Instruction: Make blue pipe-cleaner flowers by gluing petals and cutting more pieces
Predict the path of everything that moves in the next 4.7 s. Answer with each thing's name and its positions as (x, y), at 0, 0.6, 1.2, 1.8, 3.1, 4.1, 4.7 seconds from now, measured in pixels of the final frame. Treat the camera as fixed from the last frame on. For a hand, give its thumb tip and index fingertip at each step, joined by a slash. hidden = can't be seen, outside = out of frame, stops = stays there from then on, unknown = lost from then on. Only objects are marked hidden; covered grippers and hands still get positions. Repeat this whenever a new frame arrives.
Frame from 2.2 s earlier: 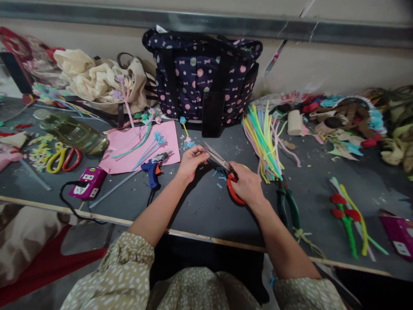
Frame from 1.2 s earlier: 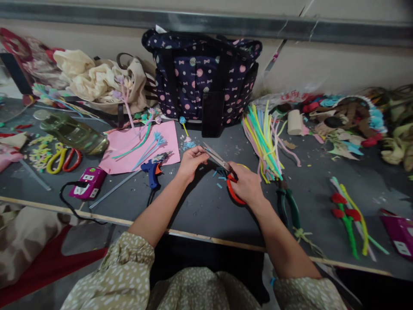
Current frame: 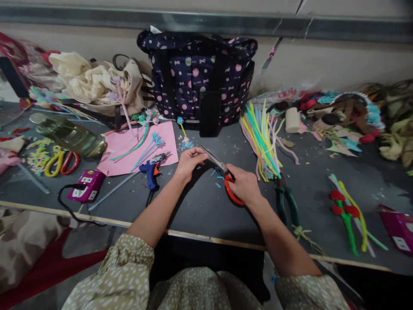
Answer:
right hand: (230, 178)/(225, 173) (234, 175)/(229, 162) (232, 174)/(227, 164) (232, 174)/(227, 165) (231, 175)/(226, 165) (231, 176)/(226, 166) (232, 177)/(226, 171)

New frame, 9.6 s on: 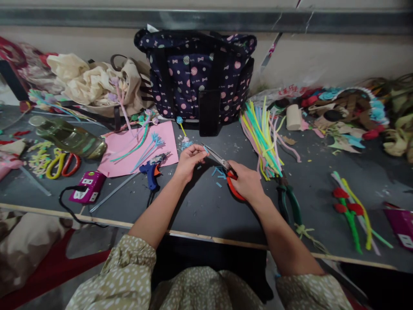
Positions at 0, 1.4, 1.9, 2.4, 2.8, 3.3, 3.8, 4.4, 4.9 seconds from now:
short blue pipe-cleaner piece: (205, 151) (205, 150) (205, 150) (204, 150) (205, 151) (204, 151) (205, 150) (191, 145) hidden
left hand: (208, 153)/(204, 152) (207, 153)/(204, 151) (207, 153)/(204, 151) (207, 153)/(203, 151) (206, 153)/(203, 151) (206, 153)/(203, 151) (206, 153)/(205, 150) (192, 148)/(193, 146) (200, 155)/(199, 158)

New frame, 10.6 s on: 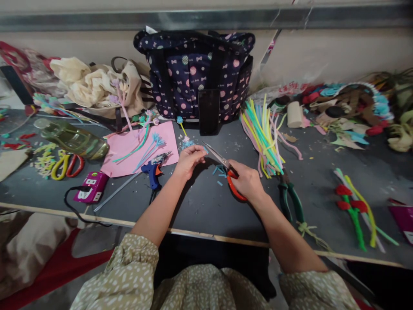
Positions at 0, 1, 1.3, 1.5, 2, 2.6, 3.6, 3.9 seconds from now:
short blue pipe-cleaner piece: (205, 151) (203, 150) (203, 150) (203, 150) (203, 151) (204, 151) (195, 157) (194, 147)
left hand: (207, 152)/(203, 151) (206, 152)/(201, 151) (206, 152)/(201, 151) (206, 153)/(201, 152) (206, 153)/(202, 152) (207, 152)/(203, 152) (194, 162)/(197, 161) (197, 150)/(197, 151)

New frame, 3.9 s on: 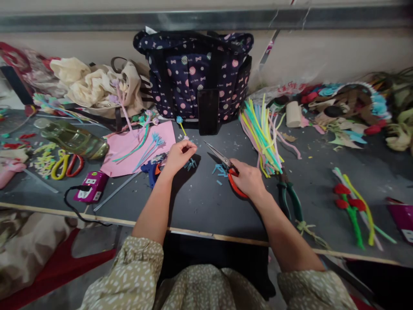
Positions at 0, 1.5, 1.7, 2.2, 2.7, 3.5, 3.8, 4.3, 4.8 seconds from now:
red-handled scissors: (230, 164) (238, 160) (237, 159) (235, 159) (236, 160) (233, 162) (232, 161) (229, 164) (228, 166)
small bunch of blue pipe-cleaner pieces: (190, 164) (190, 147) (189, 146) (187, 144) stops
short blue pipe-cleaner piece: hidden hidden hidden hidden (216, 165) (211, 154) (209, 154) (204, 149) (203, 149)
left hand: (196, 150)/(196, 151) (196, 148)/(197, 144) (206, 154)/(206, 155) (217, 172)/(212, 170) (216, 166)/(213, 167) (211, 156)/(210, 157) (211, 153)/(208, 154) (207, 150)/(204, 151) (207, 150)/(203, 152)
right hand: (234, 171)/(229, 167) (241, 166)/(239, 156) (239, 167)/(237, 156) (239, 167)/(236, 157) (238, 167)/(236, 157) (235, 169)/(232, 156) (234, 168)/(231, 157) (232, 172)/(227, 159) (231, 174)/(226, 160)

